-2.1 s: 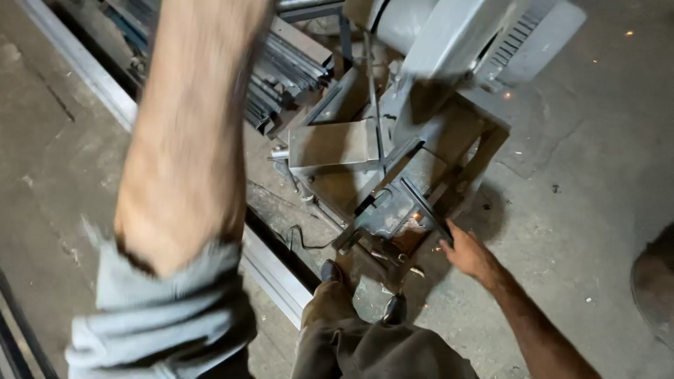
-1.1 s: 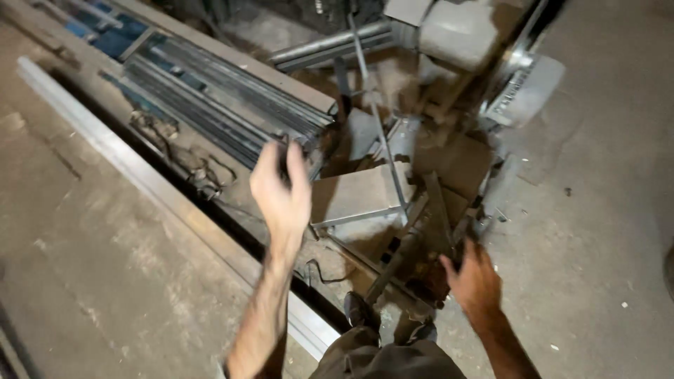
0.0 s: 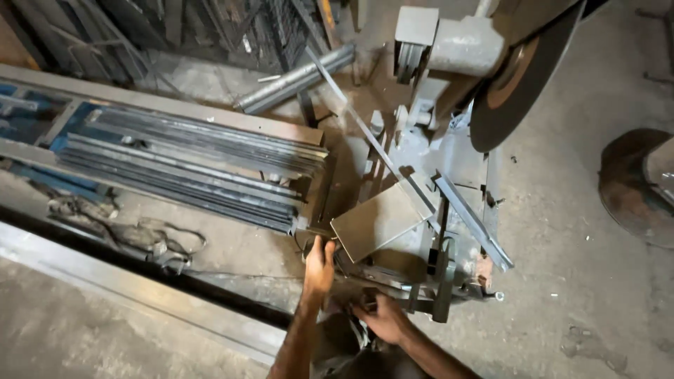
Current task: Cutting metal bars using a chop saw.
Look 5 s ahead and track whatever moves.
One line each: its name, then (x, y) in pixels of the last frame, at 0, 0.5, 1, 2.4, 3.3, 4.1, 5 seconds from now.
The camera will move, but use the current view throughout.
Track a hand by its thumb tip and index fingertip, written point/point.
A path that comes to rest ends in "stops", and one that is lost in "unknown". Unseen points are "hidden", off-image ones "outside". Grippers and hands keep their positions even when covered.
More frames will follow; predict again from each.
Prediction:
steel vise T-handle: (337, 268) (326, 245) (327, 247) (333, 262) (322, 240) (315, 237) (315, 237)
left hand: (331, 241)/(324, 232) (324, 237)/(318, 233) (315, 231)/(306, 227) (313, 214)/(320, 222) (292, 223)/(291, 210) (313, 224)/(320, 241) (316, 230)/(304, 243)
right hand: (355, 306)/(360, 293) (326, 269)/(327, 269) (316, 265)/(330, 262) (347, 271)/(334, 270) (344, 264)/(336, 280) (305, 249)/(318, 259) (286, 231)/(301, 234)

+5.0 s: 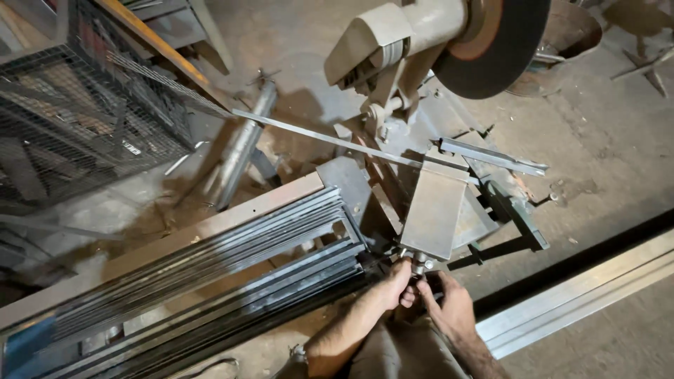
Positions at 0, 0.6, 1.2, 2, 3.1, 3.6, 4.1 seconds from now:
long thin metal bar: (353, 145) (353, 145) (343, 148) (338, 151) (312, 119) (282, 50) (234, 28)
left hand: (412, 262)/(416, 280) (394, 243)/(396, 256) (371, 158)/(372, 140) (367, 162)/(367, 151) (359, 136)/(358, 134) (369, 103)/(353, 98) (290, 42)/(251, 31)
right hand: (419, 282)/(428, 274) (419, 259)/(430, 261) (385, 286)/(389, 286) (401, 270)/(418, 247) (415, 316)/(414, 281) (434, 359)/(444, 347) (450, 349)/(457, 337)

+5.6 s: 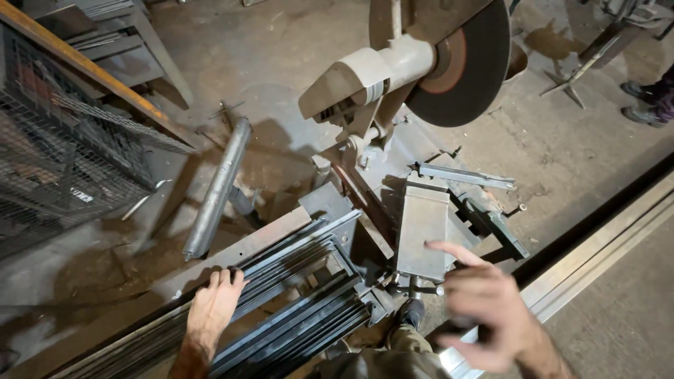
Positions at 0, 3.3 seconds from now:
long thin metal bar: (221, 283) (225, 337)
left hand: (246, 284)/(232, 280) (253, 371)/(247, 365)
right hand: (445, 342)/(469, 327) outside

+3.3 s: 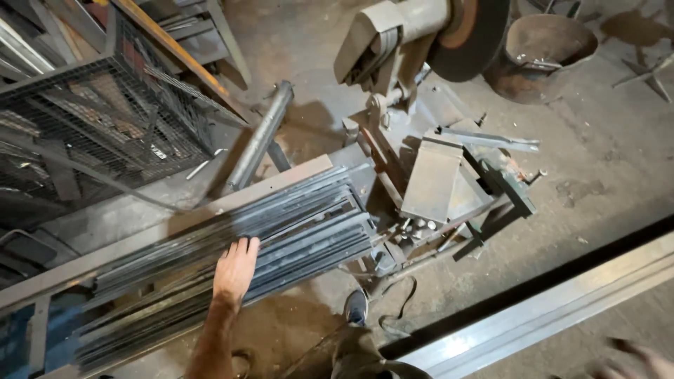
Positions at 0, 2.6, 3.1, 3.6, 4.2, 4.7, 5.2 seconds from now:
long thin metal bar: (237, 219) (213, 225) (214, 218) (210, 199) hidden hidden hidden
long thin metal bar: hidden hidden hidden hidden (470, 228) (399, 143) (387, 130)
left hand: (255, 251)/(251, 246) (242, 234)/(266, 214) (249, 211)/(248, 201) (235, 205)/(232, 197) (431, 198)/(451, 184) (377, 135)/(377, 134) (366, 117)/(364, 116)

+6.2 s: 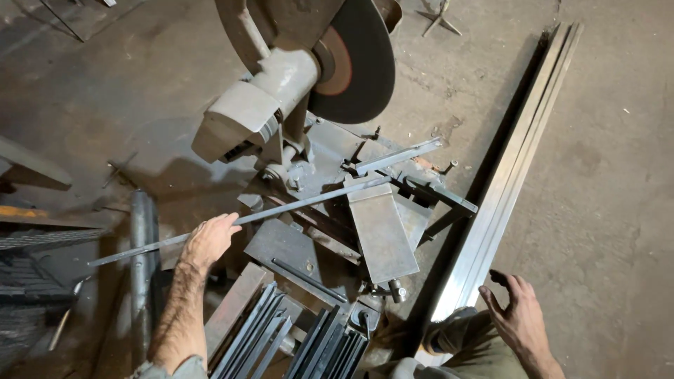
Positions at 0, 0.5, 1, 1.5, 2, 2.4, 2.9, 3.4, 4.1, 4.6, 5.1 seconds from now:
steel vise T-handle: (396, 292) (396, 292) (396, 292) (396, 292) (396, 292) (396, 292) (404, 288) (396, 297) (402, 297) (405, 290) (388, 303)
long thin metal bar: (244, 220) (244, 221) (278, 204) (294, 196) (315, 190) (326, 189) (328, 192) (346, 186) (340, 188) (315, 192) (310, 197)
left hand: (238, 227)/(234, 217) (289, 210)/(283, 203) (342, 190)/(338, 186) (359, 180)/(360, 176) (366, 178)/(367, 173) (366, 180)/(368, 175) (362, 184)/(363, 181) (374, 182)/(377, 177) (367, 184)/(369, 179) (355, 182)/(358, 181) (349, 189)/(350, 183)
right hand: (482, 290)/(496, 275) (488, 295)/(500, 283) (495, 289)/(504, 277) (495, 287)/(505, 277) (505, 269)/(507, 261) (455, 275)/(453, 258) (441, 261)/(442, 268) (427, 274)/(428, 279) (437, 272)/(444, 277) (451, 267)/(455, 271) (415, 294)/(410, 293)

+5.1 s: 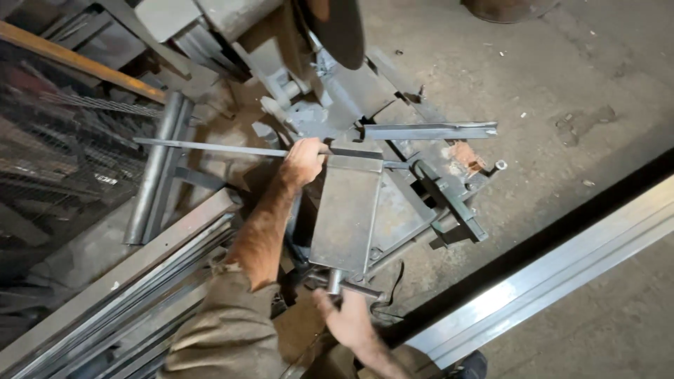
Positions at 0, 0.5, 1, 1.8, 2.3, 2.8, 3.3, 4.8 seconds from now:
long thin metal bar: (274, 153) (278, 154) (275, 155) (276, 153) (280, 154) (283, 161) (285, 158) (296, 152)
right hand: (322, 288)/(329, 285) (363, 280)/(354, 286) (356, 283)/(368, 285) (343, 285)/(355, 287) (354, 273)/(340, 274) (360, 280)/(334, 287) (365, 280)/(336, 281) (371, 290)/(371, 278)

